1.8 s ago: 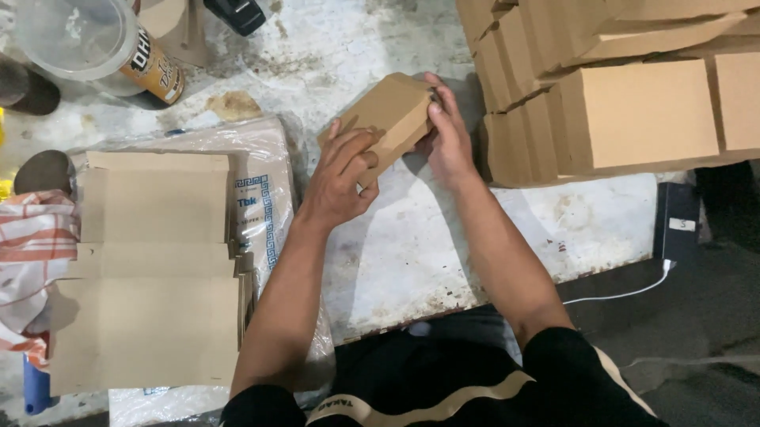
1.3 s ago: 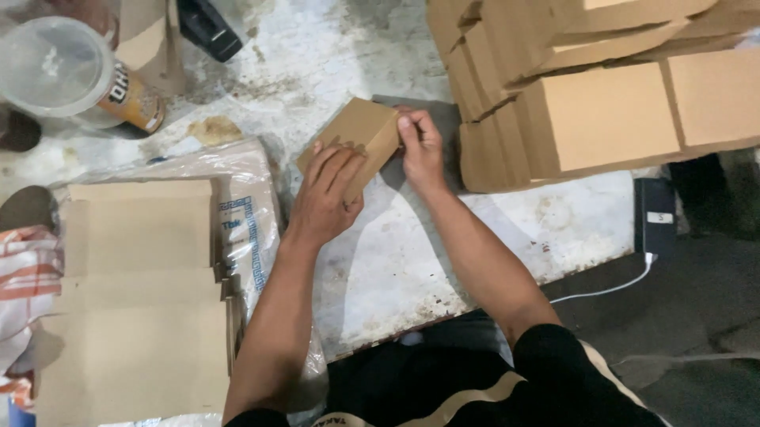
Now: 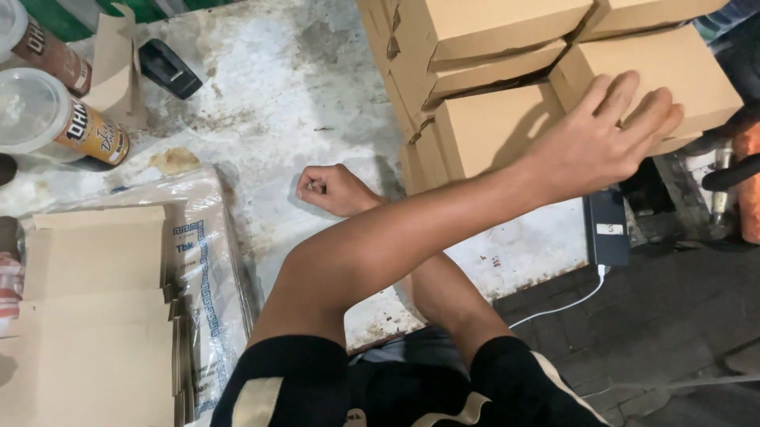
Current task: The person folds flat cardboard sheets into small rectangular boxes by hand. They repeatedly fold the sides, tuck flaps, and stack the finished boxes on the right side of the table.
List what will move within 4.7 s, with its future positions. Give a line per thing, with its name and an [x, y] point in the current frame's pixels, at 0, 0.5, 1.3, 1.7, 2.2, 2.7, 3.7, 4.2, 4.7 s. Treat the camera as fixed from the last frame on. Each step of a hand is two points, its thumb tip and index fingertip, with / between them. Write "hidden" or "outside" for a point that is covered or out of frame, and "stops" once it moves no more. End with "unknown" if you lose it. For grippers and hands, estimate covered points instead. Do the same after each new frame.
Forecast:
folded brown cardboard box: [647, 85] [622, 88] stops
brown cardboard box blank: [89, 320] [89, 320] [89, 320] [86, 323] [88, 323] [232, 179] [286, 177] [276, 121] [266, 122]
left hand: [648, 130]/[675, 99] [528, 338]/[551, 324] [225, 378]/[198, 345] [178, 407]/[151, 388] [91, 412]/outside [312, 248]/[314, 249] [351, 255]/[323, 213] [317, 187]/[318, 192] [298, 169]/[301, 166]
right hand: [299, 192]/[303, 198] [301, 186]/[301, 187] [317, 185]/[318, 186] [316, 185]/[317, 184] [308, 189]/[310, 192] [331, 151]/[309, 180] [339, 150]/[339, 139] [335, 152]/[339, 139] [322, 165]/[330, 154]

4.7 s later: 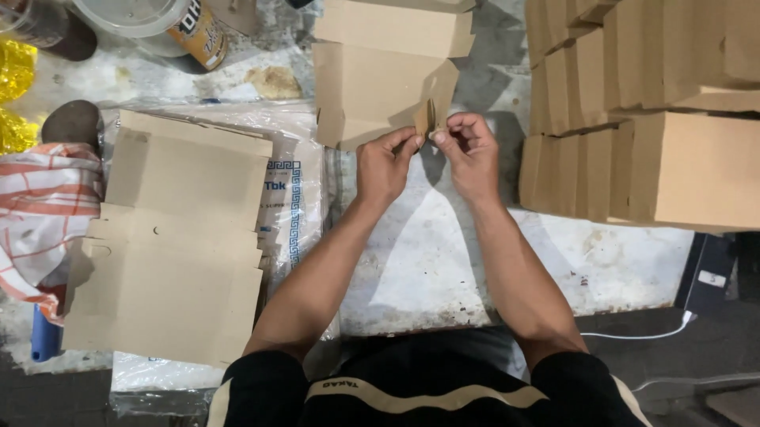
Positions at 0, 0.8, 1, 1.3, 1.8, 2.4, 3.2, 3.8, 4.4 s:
brown cardboard box blank: [386, 65] [375, 72] [378, 67] [387, 71] [436, 75] [438, 60] [443, 49] [447, 43] [431, 55]
left hand: [417, 134]/[418, 130] [426, 140]/[418, 128] [414, 138]/[419, 125] [411, 143]/[418, 133] [383, 117]/[338, 90] [374, 110]/[372, 88] [414, 140]/[404, 127] [420, 141]/[417, 130] [376, 131]/[371, 139]
right hand: [438, 134]/[451, 124] [431, 137]/[431, 134] [425, 146]/[423, 131] [412, 155]/[422, 150] [491, 121]/[497, 116] [414, 159]/[416, 151] [421, 147]/[423, 138] [426, 142]/[426, 131] [482, 121]/[504, 105]

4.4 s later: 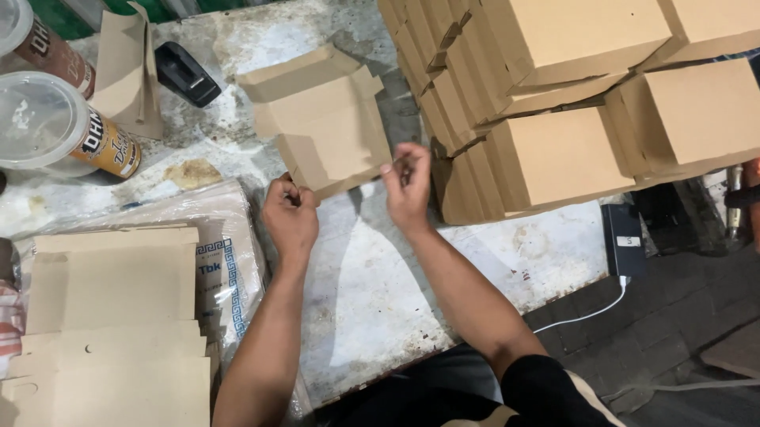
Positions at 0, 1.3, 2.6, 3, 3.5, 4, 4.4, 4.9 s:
brown cardboard box blank: [323, 121] [269, 173] [287, 182] [277, 183] [333, 142] [331, 183] [357, 159] [370, 155]
left hand: [300, 194]/[296, 202] [320, 184]/[322, 167] [346, 192]/[350, 186] [334, 199]/[335, 188] [306, 192]/[285, 180] [267, 186]/[257, 163] [354, 201]/[337, 178] [343, 195]/[342, 190]
right hand: [385, 162]/[399, 145] [347, 191]/[351, 194] [352, 184]/[354, 192] [337, 199]/[337, 181] [372, 180]/[365, 166] [362, 170]/[380, 140] [348, 209]/[352, 193] [360, 176]/[361, 184]

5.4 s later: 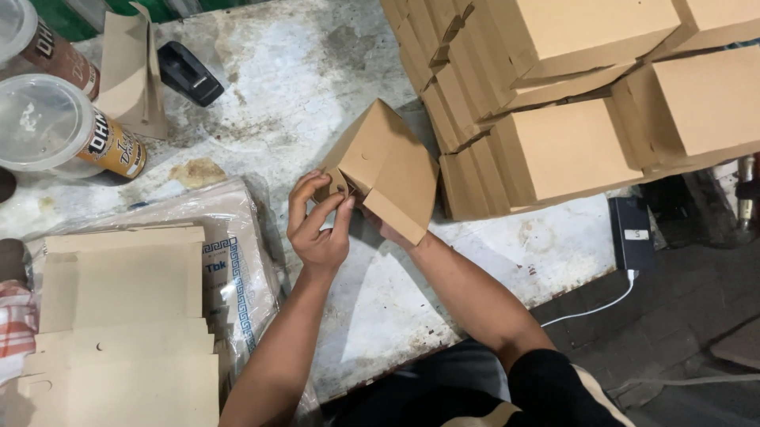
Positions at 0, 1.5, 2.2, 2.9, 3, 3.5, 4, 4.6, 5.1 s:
brown cardboard box blank: [382, 166] [385, 165] [387, 162] [386, 168] [382, 166] [360, 158] [355, 172] [349, 190] [315, 185]
left hand: [350, 194]/[345, 195] [343, 189]/[339, 192] [346, 191]/[343, 190] [358, 203]/[344, 181] [360, 207]/[362, 181] [313, 180]/[315, 176] [307, 183]/[308, 162] [306, 180]/[271, 154] [370, 221]/[336, 208]
right hand: [405, 185]/[367, 203] [442, 208]/[420, 206] [428, 223]/[413, 218] [413, 183]/[407, 173] [395, 167]/[390, 155] [394, 157]/[397, 144] [411, 142]/[395, 137] [391, 165]/[408, 148] [363, 225]/[362, 193]

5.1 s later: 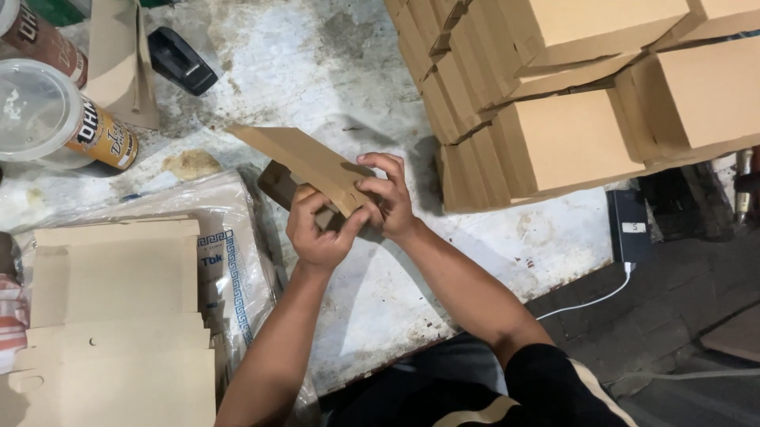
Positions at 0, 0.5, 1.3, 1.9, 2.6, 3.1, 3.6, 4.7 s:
brown cardboard box blank: [311, 176] [313, 143] [308, 144] [302, 152] [297, 162] [294, 164] [293, 162] [299, 169]
left hand: [367, 212]/[331, 199] [330, 181]/[323, 180] [335, 185]/[333, 187] [340, 184]/[340, 192] [350, 188]/[352, 189] [348, 191]/[347, 193] [348, 188]/[348, 189] [348, 196]/[361, 181]
right hand: [359, 216]/[358, 184] [356, 180]/[359, 176] [355, 177]/[355, 172] [353, 186]/[357, 181] stops

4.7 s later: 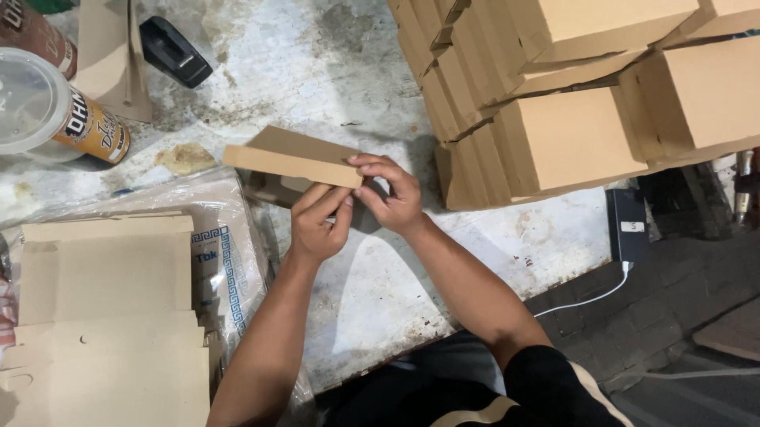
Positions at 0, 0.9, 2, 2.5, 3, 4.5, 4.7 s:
brown cardboard box blank: [297, 164] [324, 172] [356, 132] [354, 136] [353, 135] [334, 145] [345, 150]
left hand: [346, 192]/[360, 176] [280, 171]/[274, 176] [345, 183]/[346, 182] [345, 185]/[343, 185] [357, 186]/[358, 181] [292, 174]/[281, 161] [310, 177]/[308, 164]
right hand: [352, 185]/[360, 167] [337, 207]/[342, 193] [364, 177]/[372, 169] [362, 184]/[370, 180] [372, 183]/[371, 175] [404, 150]/[412, 126] [402, 154]/[410, 122]

